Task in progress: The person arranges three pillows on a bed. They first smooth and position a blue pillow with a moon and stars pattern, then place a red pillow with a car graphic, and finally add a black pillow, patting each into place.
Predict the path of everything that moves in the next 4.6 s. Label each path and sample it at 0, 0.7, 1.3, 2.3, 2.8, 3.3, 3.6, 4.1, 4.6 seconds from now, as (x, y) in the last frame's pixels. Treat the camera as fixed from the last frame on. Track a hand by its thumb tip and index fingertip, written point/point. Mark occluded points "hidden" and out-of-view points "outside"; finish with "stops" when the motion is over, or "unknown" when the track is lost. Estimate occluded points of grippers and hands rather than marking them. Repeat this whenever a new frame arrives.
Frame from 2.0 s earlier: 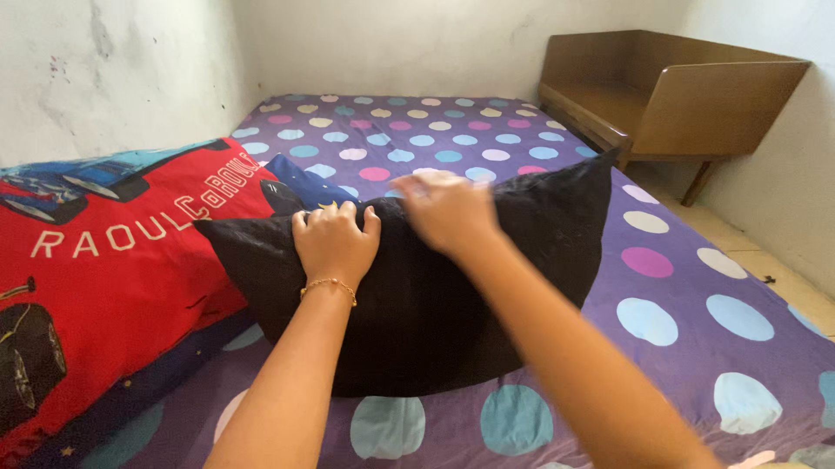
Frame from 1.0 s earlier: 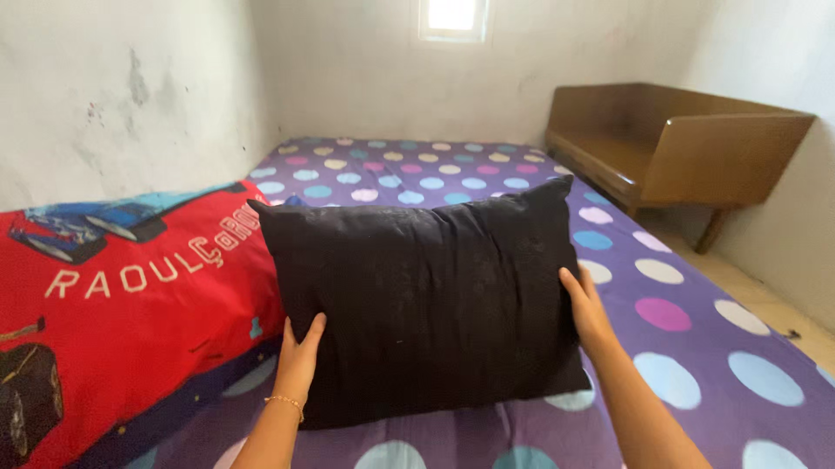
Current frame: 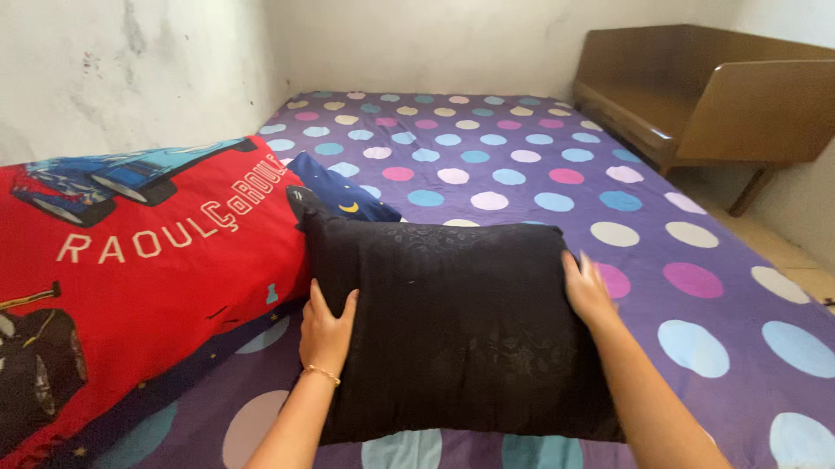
black pillow: (454, 326) (440, 330) (457, 327) (446, 320) (469, 303) (500, 301) (552, 329) (516, 297) (490, 283)
left hand: (355, 293)/(311, 280) (347, 308)/(308, 294) (458, 301)/(438, 260) (342, 319)/(300, 311) (314, 253)/(288, 240) (303, 204)/(309, 217) (377, 180)/(376, 199) (453, 209)/(416, 175) (444, 208)/(416, 196)
right hand: (552, 272)/(573, 259) (492, 257)/(511, 233) (525, 266)/(543, 246) (556, 277)/(582, 271) (613, 255)/(598, 282) (725, 171)/(662, 183) (504, 298)/(528, 237) (472, 229)/(477, 212) (491, 204)/(502, 192)

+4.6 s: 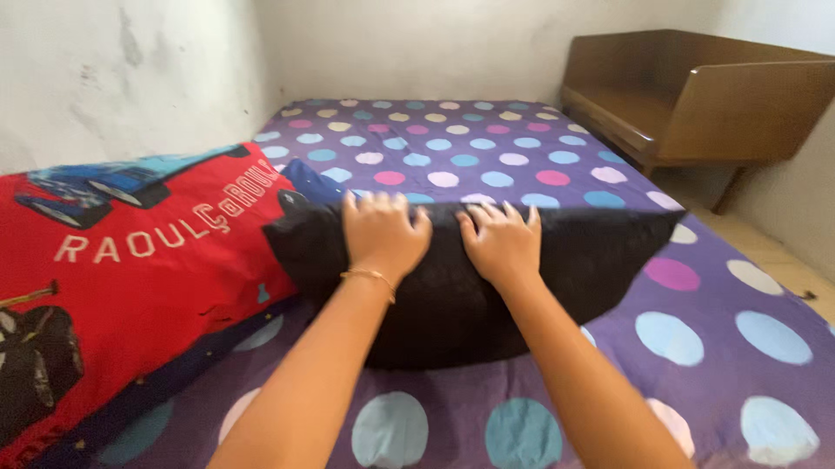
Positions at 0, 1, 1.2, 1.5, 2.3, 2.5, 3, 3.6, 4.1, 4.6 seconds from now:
black pillow: (463, 280) (448, 277) (456, 283) (460, 285) (469, 283) (475, 290) (483, 314) (480, 307) (474, 304) (482, 386)
left hand: (420, 209)/(394, 199) (389, 182)/(364, 170) (365, 216)/(343, 221) (364, 223)/(341, 224) (372, 223)/(349, 224) (375, 224)/(348, 224) (330, 245)/(311, 269) (319, 241)/(303, 267) (314, 242)/(301, 265) (335, 306)/(362, 314)
right hand: (463, 205)/(475, 195) (530, 203)/(537, 210) (508, 194)/(519, 186) (400, 237)/(411, 208) (533, 208)/(546, 200) (555, 215)/(568, 215) (586, 245)/(605, 263) (394, 257)/(413, 237) (468, 256)/(488, 228) (595, 295)/(599, 321)

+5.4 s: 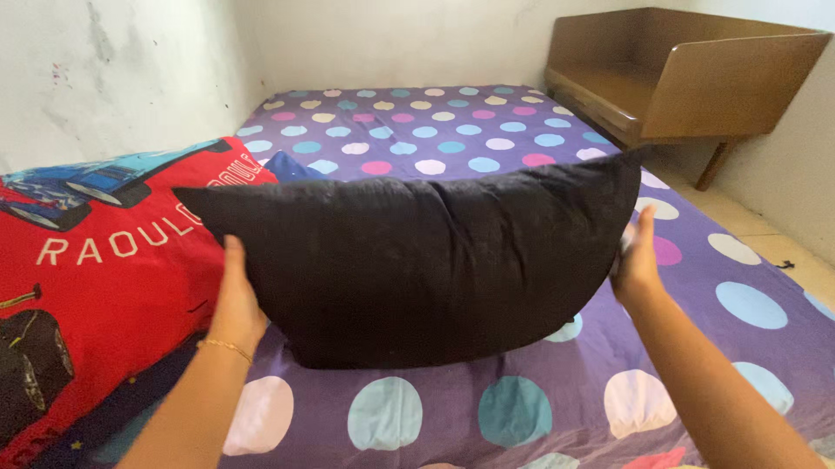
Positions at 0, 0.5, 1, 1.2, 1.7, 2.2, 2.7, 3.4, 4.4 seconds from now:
black pillow: (431, 267) (412, 270) (424, 282) (420, 279) (400, 274) (409, 274) (409, 279) (419, 273) (433, 271)
left hand: (233, 232)/(269, 221) (248, 203)/(220, 196) (325, 218)/(308, 213) (318, 219)/(301, 214) (374, 192)/(347, 187) (380, 202)/(353, 198) (295, 203)/(265, 206) (298, 214)/(285, 214) (294, 223)/(264, 237)
right hand: (656, 202)/(595, 194) (591, 156)/(586, 162) (491, 184)/(504, 170) (453, 168)/(479, 153) (408, 203)/(428, 186) (495, 176)/(508, 170) (523, 177)/(527, 183) (531, 187)/(532, 193) (595, 190)/(565, 205)

